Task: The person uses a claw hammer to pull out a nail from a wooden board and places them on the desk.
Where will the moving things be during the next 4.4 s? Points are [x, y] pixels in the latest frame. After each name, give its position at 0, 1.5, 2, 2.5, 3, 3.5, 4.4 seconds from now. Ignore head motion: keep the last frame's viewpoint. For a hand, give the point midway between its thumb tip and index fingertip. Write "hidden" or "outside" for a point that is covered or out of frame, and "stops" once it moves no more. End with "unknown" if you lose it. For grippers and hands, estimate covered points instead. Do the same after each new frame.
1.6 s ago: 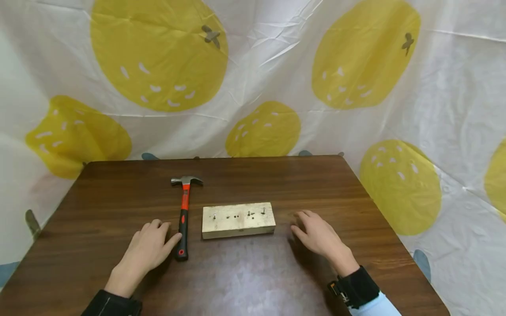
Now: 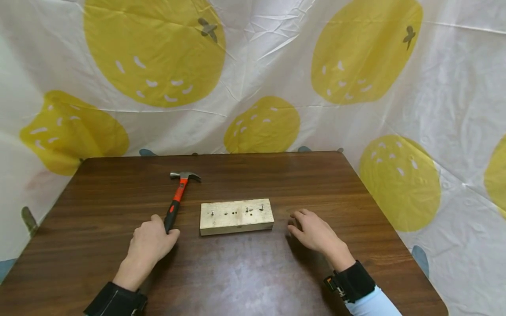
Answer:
red and black claw hammer: [175, 206] [174, 199] [179, 198] [190, 200] [200, 200] [212, 204] [231, 207]
left hand: [170, 227] [166, 222] [169, 220] [178, 221] [186, 222] [193, 227] [208, 227]
right hand: [283, 217] [281, 216] [280, 209] [277, 206] [277, 206] [276, 202] [274, 197]

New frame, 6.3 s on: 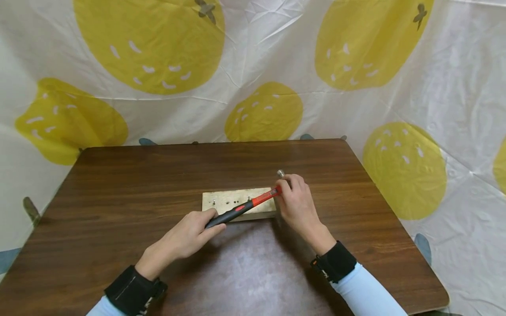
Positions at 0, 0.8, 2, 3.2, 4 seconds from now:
red and black claw hammer: [246, 206] [245, 208] [245, 193] [250, 177] [241, 177]
left hand: [219, 223] [220, 223] [208, 205] [228, 207] [238, 212]
right hand: [272, 187] [272, 190] [266, 193] [247, 204] [235, 210]

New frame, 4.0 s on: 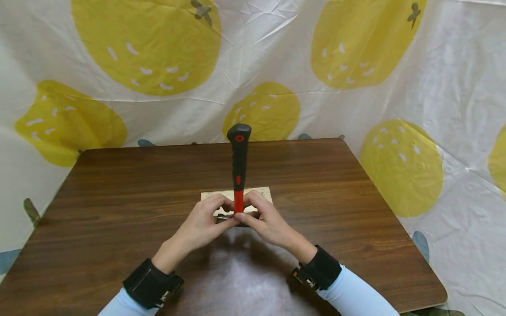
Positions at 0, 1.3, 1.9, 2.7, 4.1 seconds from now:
red and black claw hammer: [239, 176] [233, 175] [225, 174] [213, 175] [196, 172]
left hand: [235, 212] [237, 212] [235, 212] [222, 209] [199, 203]
right hand: [233, 209] [230, 206] [230, 205] [255, 195] [262, 204]

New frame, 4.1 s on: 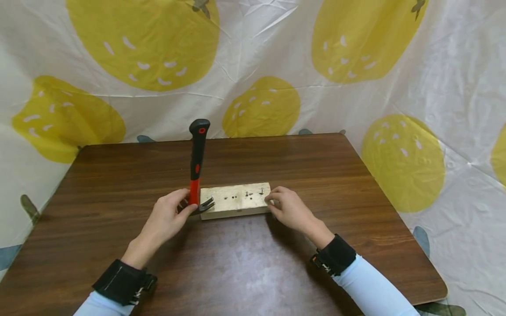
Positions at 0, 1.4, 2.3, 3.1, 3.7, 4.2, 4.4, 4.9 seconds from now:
red and black claw hammer: [195, 169] [205, 164] [192, 165] [173, 168] [161, 171] [156, 173] [155, 172] [160, 172]
right hand: [261, 200] [261, 202] [261, 202] [262, 200] [261, 201] [262, 201] [261, 201] [257, 191]

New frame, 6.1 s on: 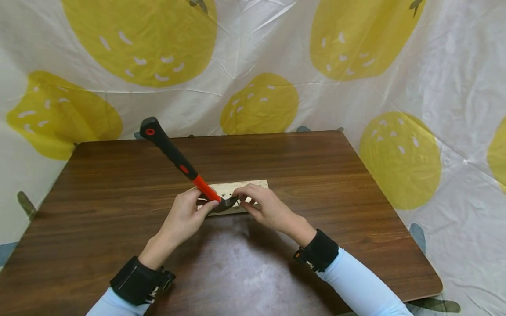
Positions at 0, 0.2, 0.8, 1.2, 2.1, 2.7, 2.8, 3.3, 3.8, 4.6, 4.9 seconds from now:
red and black claw hammer: [184, 169] [185, 169] [191, 168] [195, 168] [197, 168] [199, 167] [199, 167] [201, 165] [205, 162] [217, 160] [220, 160]
right hand: [234, 197] [234, 198] [236, 198] [242, 192] [269, 189] [282, 191] [286, 191] [294, 191] stops

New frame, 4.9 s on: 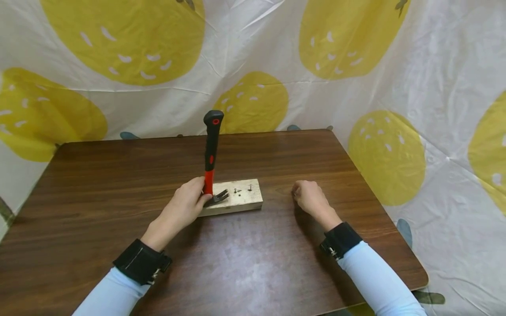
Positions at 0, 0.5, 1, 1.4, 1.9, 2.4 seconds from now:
red and black claw hammer: [210, 160] [218, 161] [229, 158] [233, 155] stops
left hand: [210, 190] [213, 190] [217, 188] [219, 186] stops
right hand: [287, 192] [275, 188] [255, 192] [252, 194] stops

